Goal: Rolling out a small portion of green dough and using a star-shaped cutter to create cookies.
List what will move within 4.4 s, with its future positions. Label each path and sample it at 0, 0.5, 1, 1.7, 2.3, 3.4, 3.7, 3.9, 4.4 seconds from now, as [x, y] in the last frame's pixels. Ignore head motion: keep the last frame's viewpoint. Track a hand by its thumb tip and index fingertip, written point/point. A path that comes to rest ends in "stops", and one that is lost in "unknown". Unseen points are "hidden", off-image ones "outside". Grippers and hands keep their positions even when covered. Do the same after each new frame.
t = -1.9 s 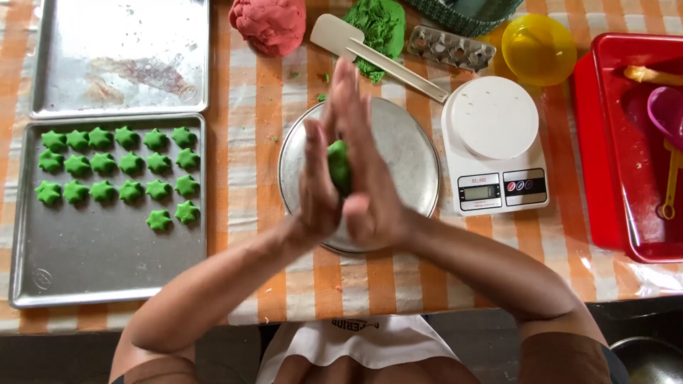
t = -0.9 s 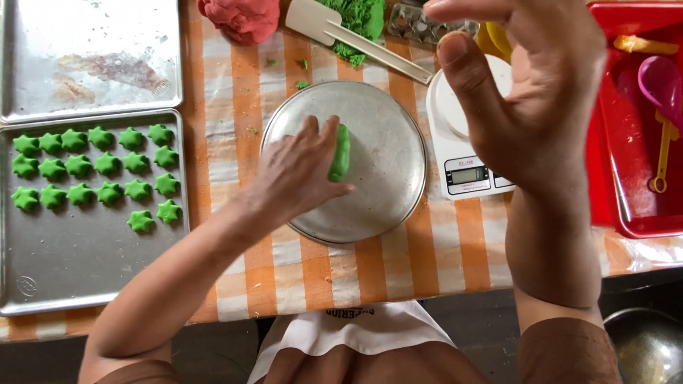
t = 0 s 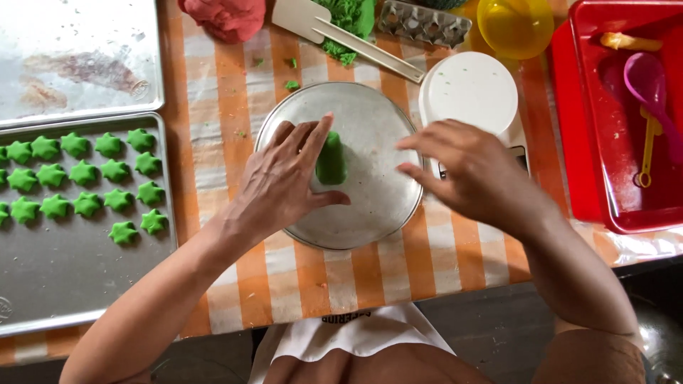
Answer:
steel rolling pin: hidden hidden hidden [618, 189] [614, 167] [322, 149] [320, 148] [323, 147] [328, 158]
left hand: [350, 204]/[328, 114] [344, 199]/[327, 111] [330, 192]/[316, 110] [337, 201]/[324, 106] [335, 205]/[330, 108] [286, 171]/[269, 144] [296, 174]/[268, 148] [291, 163]/[270, 154] [292, 175]/[292, 154]
right hand: [401, 176]/[396, 150] [366, 179]/[356, 140] [342, 189]/[336, 139] [592, 92]/[595, 74] [624, 167]/[596, 154] [358, 160]/[370, 130] [356, 162]/[366, 133] [362, 158]/[375, 140] [361, 166]/[362, 143]

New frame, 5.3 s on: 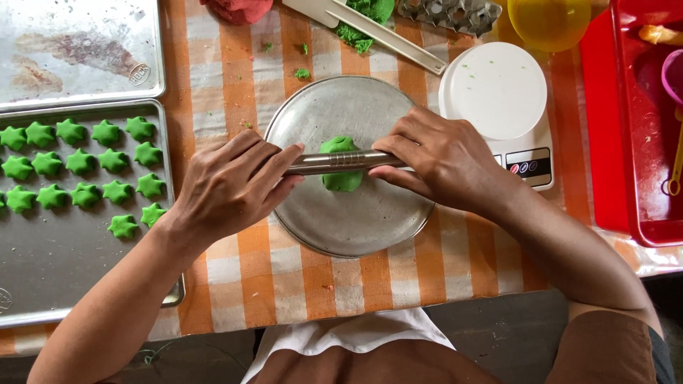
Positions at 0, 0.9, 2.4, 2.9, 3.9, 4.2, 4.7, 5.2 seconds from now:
steel rolling pin: [341, 161] [339, 180] [339, 176] [340, 144] [343, 153] [342, 156] [343, 172] [340, 157]
left hand: [301, 171]/[297, 148] [311, 196]/[305, 175] [332, 202]/[308, 153] [295, 161]/[296, 146] [293, 167]/[299, 160] [297, 169]/[306, 156] [303, 184]/[303, 183] [307, 178]/[304, 139]
right hand: [372, 171]/[379, 145] [376, 192]/[370, 161] [369, 167]/[393, 157] [384, 145]/[385, 132] [384, 160]/[387, 150] [383, 158]/[373, 144] [379, 175]/[382, 170] [383, 164]/[373, 130]

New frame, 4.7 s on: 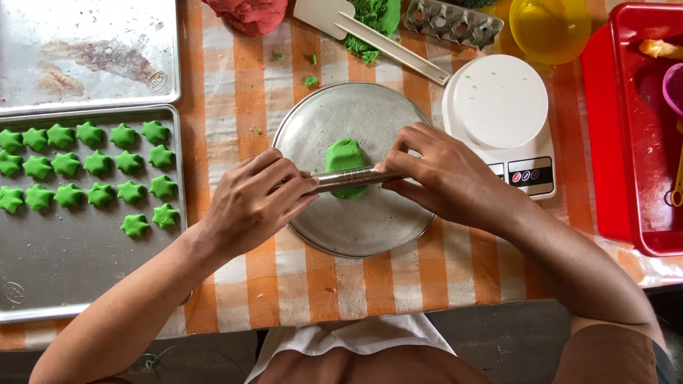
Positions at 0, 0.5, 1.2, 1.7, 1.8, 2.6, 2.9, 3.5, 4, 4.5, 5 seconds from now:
steel rolling pin: [348, 177] [345, 163] [347, 157] [343, 143] [342, 148] [345, 157] [346, 167] [344, 154] [347, 157] [345, 167] [344, 167]
left hand: [309, 189]/[309, 188] [313, 184]/[311, 146] [303, 168]/[299, 158] [299, 160]/[296, 141] [300, 164]/[298, 146] [298, 172]/[308, 149] [303, 180]/[307, 169] [300, 168]/[304, 150] [302, 171]/[309, 157] [300, 179]/[305, 170] [304, 177]/[302, 163]
right hand: [382, 181]/[386, 177] [386, 171]/[378, 138] [391, 164]/[398, 151] [386, 144]/[384, 126] [385, 150]/[386, 133] [384, 161]/[385, 143] [388, 172]/[391, 156] [380, 160]/[384, 141] [383, 163]/[384, 144] [389, 171]/[390, 156] [385, 168]/[386, 148]

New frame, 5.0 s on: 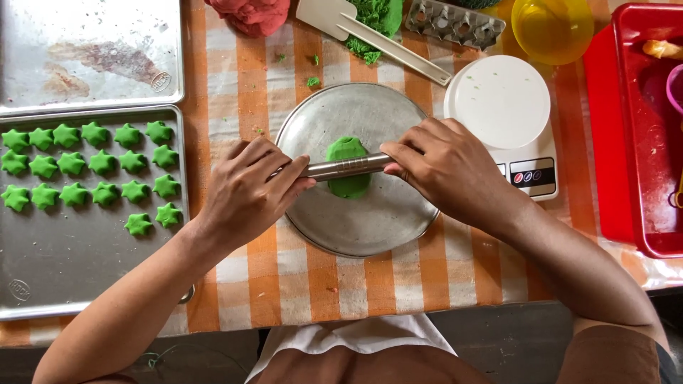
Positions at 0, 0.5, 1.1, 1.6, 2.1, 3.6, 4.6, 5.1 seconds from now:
left hand: [306, 177]/[304, 162] [308, 186]/[306, 174] [310, 186]/[302, 175] [305, 170]/[303, 153] [307, 178]/[301, 165] [299, 170]/[306, 152] [299, 177]/[299, 154] [303, 169]/[303, 144]
right hand: [386, 167]/[387, 148] [390, 178]/[399, 171] [387, 175]/[396, 166] [382, 161]/[387, 145] [382, 165]/[385, 150] [376, 174]/[375, 143] [390, 172]/[387, 155] [384, 162]/[386, 146]

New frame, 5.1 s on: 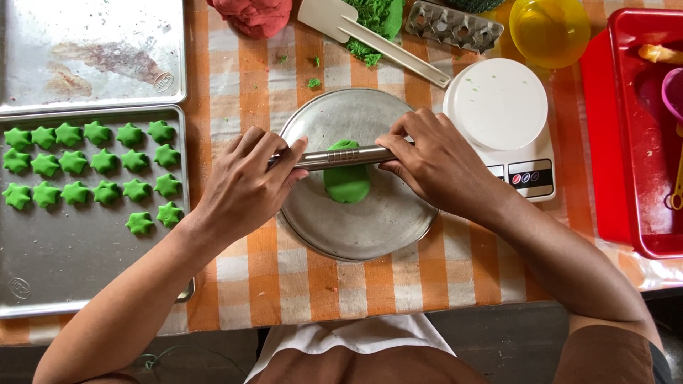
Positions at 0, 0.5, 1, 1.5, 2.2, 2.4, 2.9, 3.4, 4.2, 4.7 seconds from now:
steel rolling pin: [341, 157] [341, 154] [339, 150] [342, 161] [341, 169] [341, 170] [342, 176] [343, 179] [341, 154] [343, 168]
left hand: [303, 169]/[303, 145] [296, 164]/[299, 148] [297, 161]/[298, 141] [298, 172]/[302, 156] [305, 181]/[299, 168] [306, 184]/[300, 168] [310, 187]/[303, 176] [310, 193]/[307, 177] [300, 167]/[304, 149] [302, 182]/[301, 174]
right hand: [384, 163]/[386, 148] [379, 164]/[385, 144] [378, 153]/[381, 135] [384, 167]/[387, 155] [383, 172]/[386, 164] [384, 177]/[386, 160] [384, 180]/[393, 167] [385, 187]/[390, 170] [383, 156]/[385, 135] [387, 175]/[392, 162]

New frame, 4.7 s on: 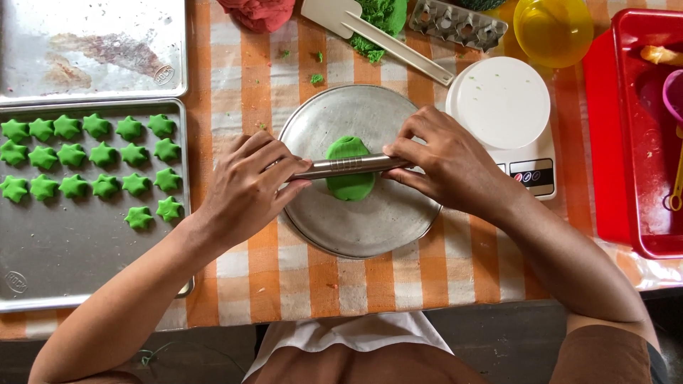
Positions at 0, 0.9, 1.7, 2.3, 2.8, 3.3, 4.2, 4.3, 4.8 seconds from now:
steel rolling pin: [345, 165] [347, 174] [348, 196] [345, 169] [345, 155] [344, 147] [344, 150] [344, 153] [346, 165]
left hand: [304, 178]/[303, 170] [338, 212]/[308, 129] [342, 263]/[312, 185] [336, 204]/[301, 128] [331, 163]/[298, 92] [327, 139]/[290, 66] [332, 149]/[297, 76] [332, 156]/[300, 84] [337, 194]/[302, 118]
right hand: [390, 173]/[394, 160] [364, 211]/[381, 129] [367, 257]/[391, 177] [363, 199]/[381, 120] [364, 167]/[366, 100] [363, 147]/[351, 92] [360, 159]/[362, 85] [359, 167]/[362, 89] [363, 197]/[374, 114]

